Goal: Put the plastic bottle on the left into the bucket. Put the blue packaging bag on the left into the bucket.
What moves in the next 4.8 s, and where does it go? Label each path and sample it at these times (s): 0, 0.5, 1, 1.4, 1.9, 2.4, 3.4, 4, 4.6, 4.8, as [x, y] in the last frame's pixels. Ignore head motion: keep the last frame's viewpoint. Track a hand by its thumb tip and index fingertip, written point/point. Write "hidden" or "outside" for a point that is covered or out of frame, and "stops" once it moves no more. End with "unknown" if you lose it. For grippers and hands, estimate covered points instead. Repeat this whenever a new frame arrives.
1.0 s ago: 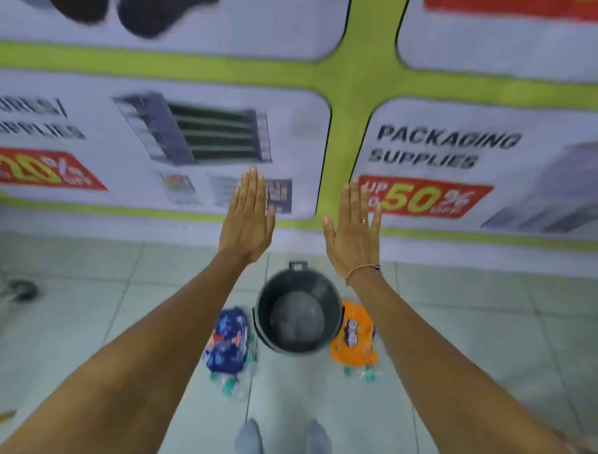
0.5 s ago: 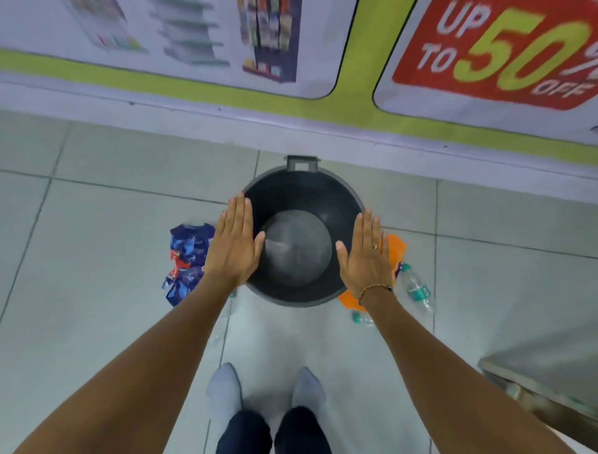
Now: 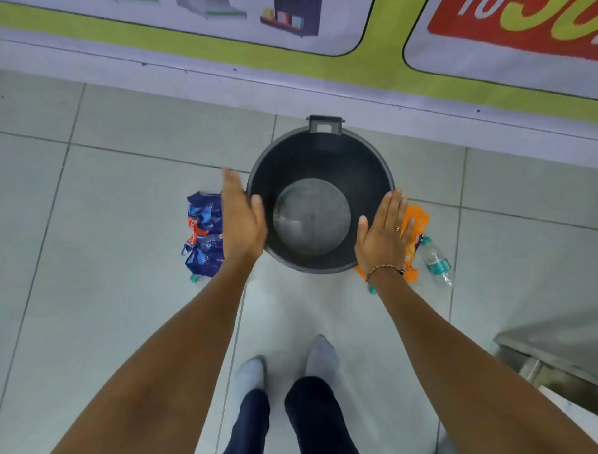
clear plastic bottle with teal cap: [204, 297] [215, 287] [225, 207] [316, 207] [303, 222] stops
clear plastic bottle with teal cap: [244, 255] [244, 255] [244, 255] [244, 255] [244, 255] [258, 252] [325, 201] [325, 225] stops
blue packaging bag: [204, 234] [204, 234] [204, 234] [204, 234] [204, 234] [204, 234] [204, 234] [204, 234] [194, 195] [173, 165]
left hand: [254, 188]/[229, 172] [230, 284]/[213, 297] [250, 215]/[214, 210] [325, 226]/[299, 202] [235, 239]/[232, 241] [258, 263]/[245, 241] [339, 212]/[316, 188] [201, 244]/[187, 254] [184, 235]/[184, 233] [159, 225]/[157, 221]
right hand: [363, 217]/[390, 194] [360, 218]/[393, 198] [368, 216]/[399, 196] [366, 211]/[398, 191] [368, 209]/[404, 194] [375, 206]/[406, 195] [366, 205]/[388, 176] [368, 203]/[392, 180] stops

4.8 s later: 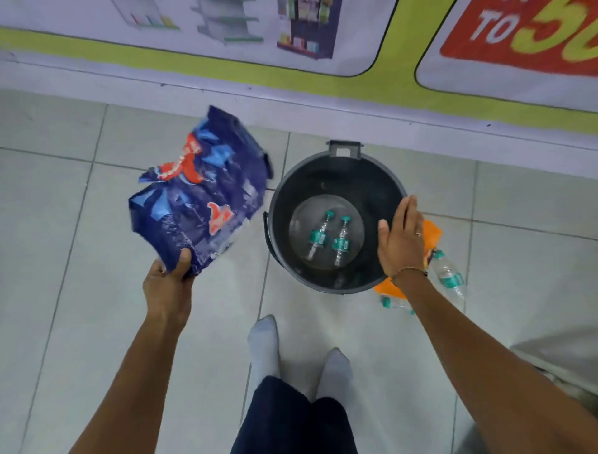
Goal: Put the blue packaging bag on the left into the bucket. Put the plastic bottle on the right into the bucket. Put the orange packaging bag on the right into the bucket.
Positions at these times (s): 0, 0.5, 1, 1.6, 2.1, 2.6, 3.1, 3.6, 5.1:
blue packaging bag: [201, 192] [341, 224] stops
clear plastic bottle with teal cap: [400, 304] [400, 304] [399, 304] [401, 318] [323, 227] [346, 231] [346, 231] [346, 231] hidden
orange Fanta packaging bag: [420, 253] [420, 253] [420, 253] [420, 253] [420, 253] [420, 253] [419, 251] [483, 224] [343, 231]
clear plastic bottle with teal cap: [448, 275] [448, 275] [448, 275] [448, 275] [448, 275] [448, 275] [448, 275] hidden [425, 256]
left hand: [189, 249]/[186, 245] [324, 232]/[300, 187] [306, 212]/[280, 185] stops
right hand: [384, 221]/[405, 202] [396, 212]/[410, 200] [410, 306]/[406, 298] [391, 304]/[406, 306] [335, 219]/[343, 224] [414, 280]/[413, 282] [413, 268]/[414, 271] [482, 280]/[476, 290] [411, 260]/[425, 264]

